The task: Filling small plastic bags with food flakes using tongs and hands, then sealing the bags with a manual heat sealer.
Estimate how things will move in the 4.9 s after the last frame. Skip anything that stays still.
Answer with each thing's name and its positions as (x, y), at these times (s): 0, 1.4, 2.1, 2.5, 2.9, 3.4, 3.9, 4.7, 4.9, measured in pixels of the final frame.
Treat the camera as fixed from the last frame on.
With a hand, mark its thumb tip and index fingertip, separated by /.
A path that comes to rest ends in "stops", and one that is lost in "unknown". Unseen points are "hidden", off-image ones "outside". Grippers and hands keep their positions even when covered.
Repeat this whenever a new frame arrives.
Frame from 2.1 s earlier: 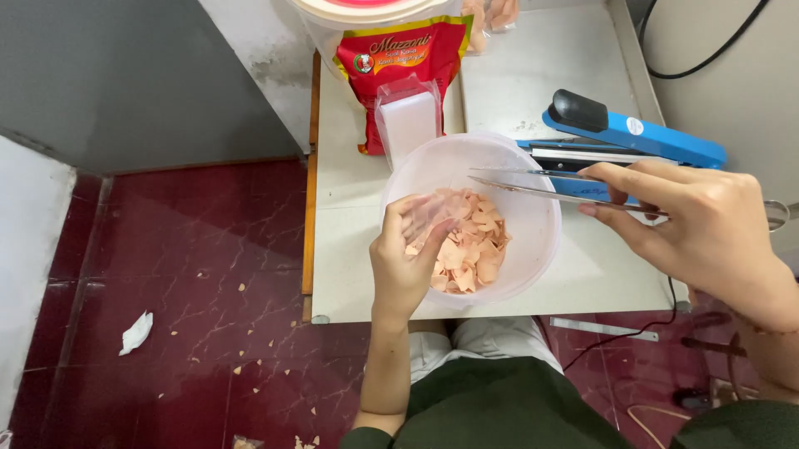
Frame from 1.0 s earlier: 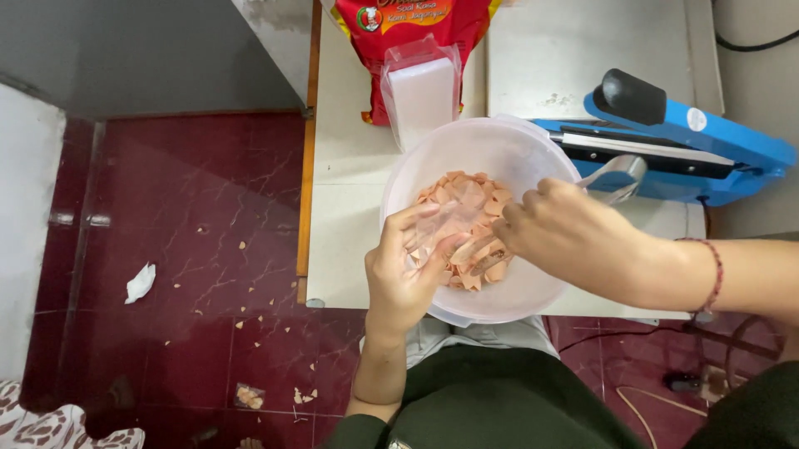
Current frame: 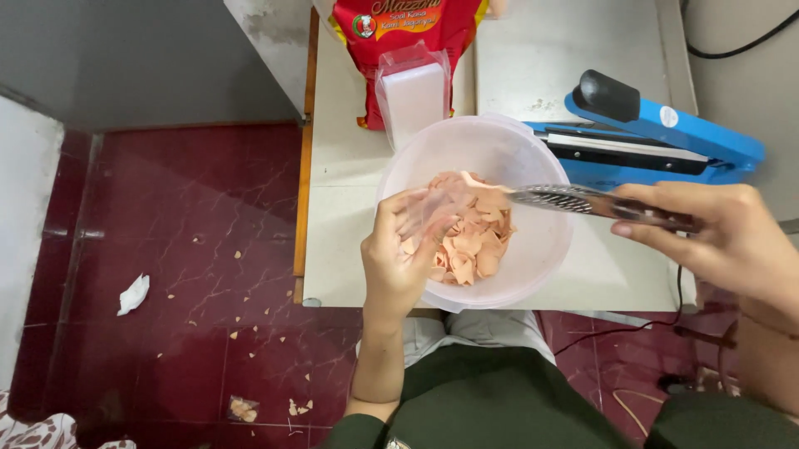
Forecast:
metal tongs: (624, 210) (612, 205) (649, 203) (653, 191) (648, 183) (644, 180) (638, 180) (638, 193) (622, 208)
small clear plastic bag: (431, 216) (432, 217) (437, 216) (444, 225) (445, 236) (448, 241) (450, 232) (441, 236) (437, 230)
large peach-colored flake: (484, 185) (492, 173) (512, 160) (505, 182) (496, 198) (498, 213) (470, 221) (447, 239) hidden
left hand: (449, 223)/(423, 195) (458, 224)/(431, 193) (460, 225)/(433, 193) (464, 241)/(457, 196) (467, 253)/(462, 204) (474, 265)/(477, 210) (461, 250)/(460, 199) (433, 219)/(448, 206) (432, 214)/(447, 199)
right hand: (624, 237)/(613, 197) (600, 226)/(580, 208) (621, 224)/(665, 231) (636, 223)/(655, 221) (642, 219)/(616, 183) (647, 217)/(616, 174) (639, 219)/(611, 175) (640, 231)/(626, 174) (613, 241)/(604, 186)

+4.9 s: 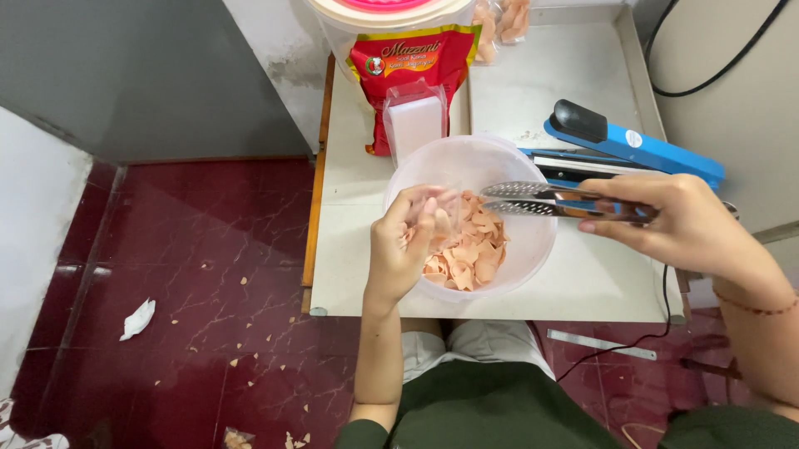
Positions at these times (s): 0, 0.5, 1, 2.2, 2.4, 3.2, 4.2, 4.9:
metal tongs: (593, 206) (529, 206) (531, 192) (570, 190) (569, 195) (566, 197) (573, 213) (571, 213)
small peach-colored flake: hidden hidden hidden (487, 184) (482, 190) (483, 189) (486, 198) (476, 197)
left hand: (431, 206)/(444, 196) (422, 205)/(435, 192) (428, 204)/(440, 190) (435, 206)/(438, 195) (439, 207)/(440, 193) (439, 207)/(443, 195) (451, 214)/(442, 197) (455, 217)/(442, 199)
right hand: (588, 235)/(577, 189) (531, 222)/(520, 188) (495, 209)/(496, 221) (573, 213)/(574, 184) (570, 217)/(563, 190) (568, 219)/(567, 192) (571, 239)/(574, 206) (579, 243)/(581, 208)

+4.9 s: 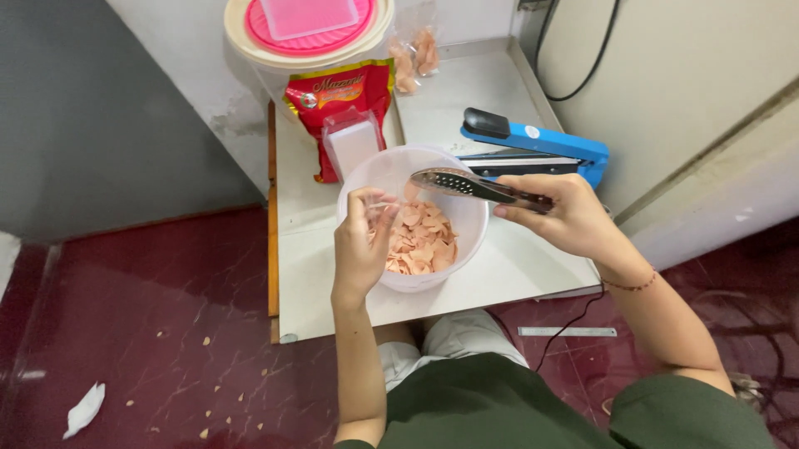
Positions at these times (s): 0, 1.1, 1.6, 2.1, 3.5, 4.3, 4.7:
metal tongs: (489, 190) (476, 176) (475, 177) (474, 177) (490, 169) (452, 221) (429, 230)
small clear plastic bag: (381, 216) (382, 215) (381, 216) (380, 215) (346, 196) (341, 199) (353, 208)
large peach-colored flake: hidden hidden hidden hidden (364, 205) (346, 206) (358, 213)
small peach-colored flake: (411, 191) (396, 172) (396, 172) hidden hidden hidden hidden
left hand: (395, 208)/(382, 196) (397, 208)/(382, 197) (395, 208)/(382, 197) (396, 210)/(383, 199) (350, 190)/(332, 172) (308, 190)/(326, 166) (330, 191)/(337, 164)
right hand: (501, 214)/(496, 184) (486, 199)/(481, 169) (484, 198)/(479, 170) (481, 197)/(478, 169) (492, 198)/(493, 163) (455, 238)/(443, 195) (434, 263)/(402, 189)

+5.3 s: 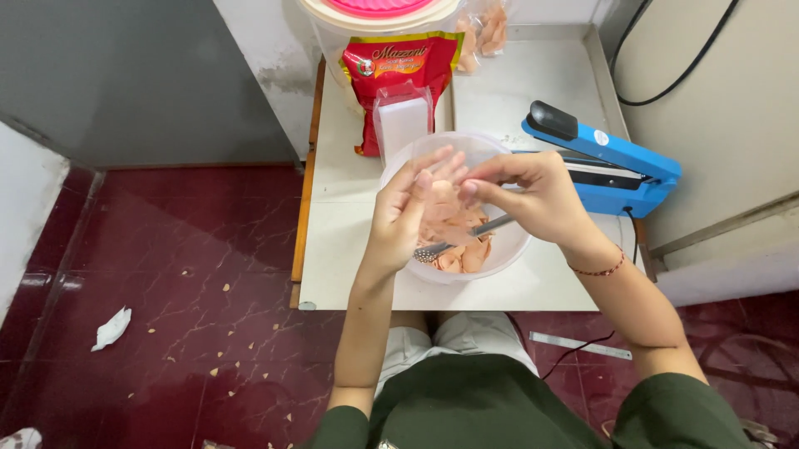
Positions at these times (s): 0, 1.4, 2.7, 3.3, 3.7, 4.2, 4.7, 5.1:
metal tongs: (487, 224) (487, 224) (494, 185) (539, 163) (551, 166) (547, 162) (522, 175) (489, 181)
small clear plastic bag: (447, 202) (468, 199) (419, 167) (410, 162) stops
large peach-colored flake: (443, 202) (469, 209) (423, 175) (416, 170) stops
left hand: (426, 176)/(449, 145) (469, 206)/(468, 181) (418, 179)/(414, 168) (399, 170)/(404, 166) (393, 169)/(405, 163) (394, 172)/(405, 164) (393, 177)/(402, 166) (396, 179)/(404, 166)
right hand: (460, 191)/(457, 182) (479, 179)/(476, 165) (473, 198)/(468, 205) (528, 177)/(516, 158) (563, 188)/(560, 165) (557, 189)/(553, 166) (534, 176)/(496, 174) (484, 184)/(483, 197)

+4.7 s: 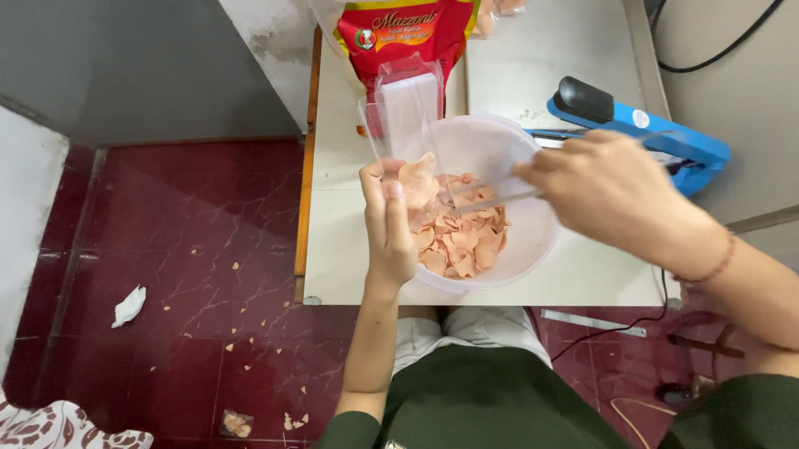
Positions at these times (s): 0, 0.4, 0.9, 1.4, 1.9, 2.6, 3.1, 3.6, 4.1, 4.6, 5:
metal tongs: (543, 178) (504, 179) (576, 179) (603, 170) (669, 132) (673, 99) (659, 95) (508, 194) (485, 202) stops
small clear plastic bag: (413, 171) (411, 172) (411, 173) (422, 177) (451, 179) (457, 182) (418, 177) (436, 208) (555, 236) (656, 252) (641, 229)
large peach-colored flake: (418, 181) (419, 181) (416, 181) (423, 185) (438, 193) (443, 195) (418, 186) (439, 221) (543, 253) (643, 268) (633, 243)
curled peach-colored flake: hidden hidden hidden (499, 143) (530, 123) (503, 132) hidden hidden hidden hidden hidden
left hand: (393, 185)/(404, 170) (396, 189)/(405, 170) (387, 185)/(404, 170) (452, 195)/(417, 164) (464, 203)/(443, 167) (465, 205)/(450, 171) (450, 200)/(417, 163) (464, 234)/(448, 196) (572, 262)/(543, 265) (654, 265)/(623, 215) (637, 225)/(658, 202)
right hand: (557, 177)/(512, 173) (498, 180)/(496, 195) (580, 176)/(565, 168) (609, 198)/(609, 161) (687, 163)/(690, 104) (704, 133)/(683, 78) (668, 142)/(662, 72) (493, 221)/(491, 199) (571, 236)/(573, 221) (674, 245)/(682, 244) (662, 221)/(659, 208)

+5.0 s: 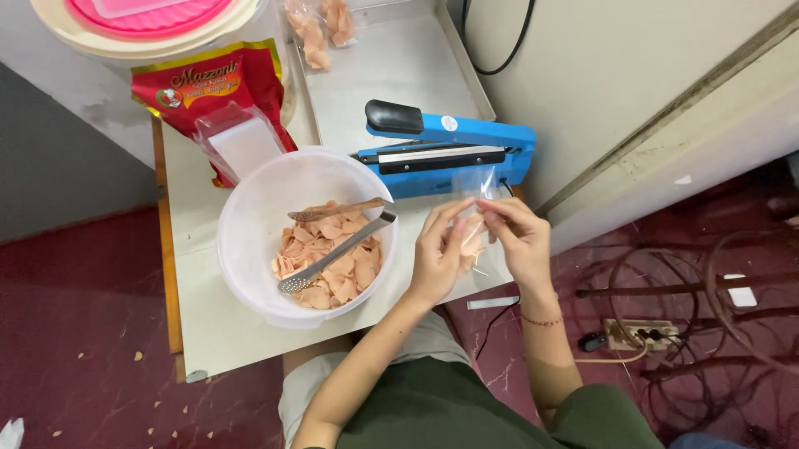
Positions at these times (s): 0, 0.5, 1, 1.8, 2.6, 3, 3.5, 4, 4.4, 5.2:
small clear plastic bag: (471, 224) (447, 198) (444, 196) (437, 181) stops
large peach-colored flake: (468, 238) (446, 206) (444, 204) (439, 182) (439, 181) (438, 180) (436, 179) stops
left hand: (464, 222)/(473, 198) (431, 185)/(415, 170) (427, 179)/(426, 181) (416, 160)/(416, 162) (432, 171)/(423, 159) (432, 170)/(421, 155) (430, 170)/(419, 155) (430, 171)/(417, 154) (431, 172)/(418, 153) (431, 169)/(412, 161)
right hand: (487, 212)/(480, 202) (459, 185)/(457, 172) (458, 183)/(458, 171) (454, 162)/(437, 151) (454, 163)/(434, 149) (447, 164)/(437, 149) (448, 162)/(438, 152) (446, 151)/(448, 148) (493, 82)/(485, 82) (454, 100)/(439, 100)

